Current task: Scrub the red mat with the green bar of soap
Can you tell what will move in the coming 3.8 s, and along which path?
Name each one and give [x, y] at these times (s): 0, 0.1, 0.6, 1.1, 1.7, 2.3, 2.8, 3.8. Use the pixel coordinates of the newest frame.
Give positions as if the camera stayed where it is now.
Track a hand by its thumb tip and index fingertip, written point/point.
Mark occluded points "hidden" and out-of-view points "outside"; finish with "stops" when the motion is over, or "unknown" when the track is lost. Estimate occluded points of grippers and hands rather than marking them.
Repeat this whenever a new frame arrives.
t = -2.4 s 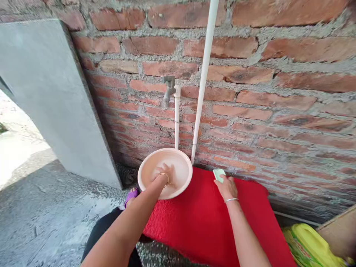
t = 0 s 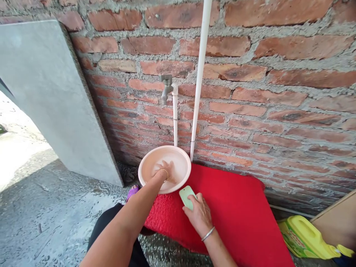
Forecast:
pale green soap bar: [189, 199] [202, 199] [201, 207] [263, 229] [276, 256] [269, 266] [187, 234] [213, 220]
right hand: [188, 207]/[188, 200] [199, 206]/[200, 200] [199, 216]/[199, 208] [256, 231]/[261, 228] [269, 257]/[273, 251] outside/[267, 264] [189, 250]/[185, 237] [216, 236]/[211, 221]

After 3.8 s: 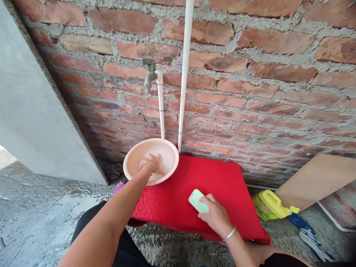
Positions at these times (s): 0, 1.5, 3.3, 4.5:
pale green soap bar: [200, 202] [196, 196] [234, 194] [188, 177]
right hand: [202, 215]/[198, 204] [195, 203]/[195, 196] [230, 199]/[231, 195] [189, 185]/[188, 179]

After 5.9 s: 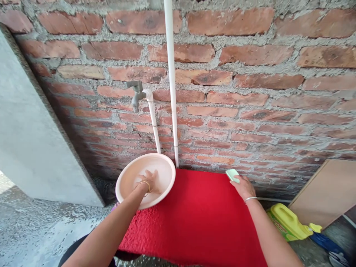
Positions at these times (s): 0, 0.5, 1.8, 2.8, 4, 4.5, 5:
pale green soap bar: [234, 177] [257, 199] [180, 177] [200, 189] [263, 215] [256, 219] [248, 224]
right hand: [232, 180]/[233, 177] [255, 191]/[254, 193] [177, 182]/[180, 177] [199, 197]/[199, 190] [259, 218]/[259, 214] unknown

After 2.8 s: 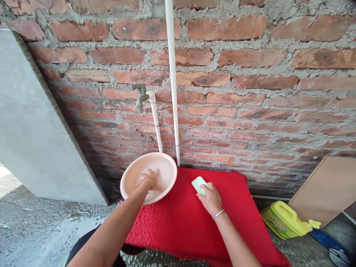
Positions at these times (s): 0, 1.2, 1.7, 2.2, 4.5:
pale green soap bar: [201, 187] [262, 210] [255, 215] [247, 219] [227, 242]
right hand: [200, 194]/[200, 188] [258, 213]/[259, 210] unknown

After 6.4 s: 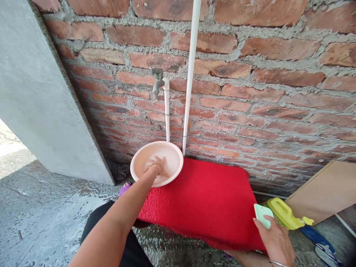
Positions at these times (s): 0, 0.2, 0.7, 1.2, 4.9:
pale green soap bar: [265, 218] [222, 202] [205, 193] [240, 206] [227, 208]
right hand: [254, 214]/[257, 212] [219, 208]/[220, 202] [204, 199]/[204, 193] [235, 209]/[237, 205] unknown

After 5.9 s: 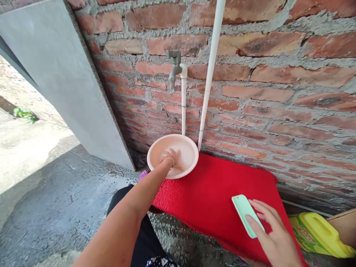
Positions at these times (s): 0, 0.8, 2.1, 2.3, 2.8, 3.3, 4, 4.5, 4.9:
pale green soap bar: [248, 215] [239, 209] [250, 205] [222, 198] [233, 193] [229, 191] [219, 180] [221, 176] [222, 173]
right hand: [246, 217]/[249, 204] [234, 211]/[235, 201] [240, 206]/[244, 200] [218, 204]/[220, 195] [223, 197]/[226, 190] [220, 193]/[223, 187] [213, 184]/[216, 178] [214, 179]/[218, 174] [214, 175]/[217, 171]

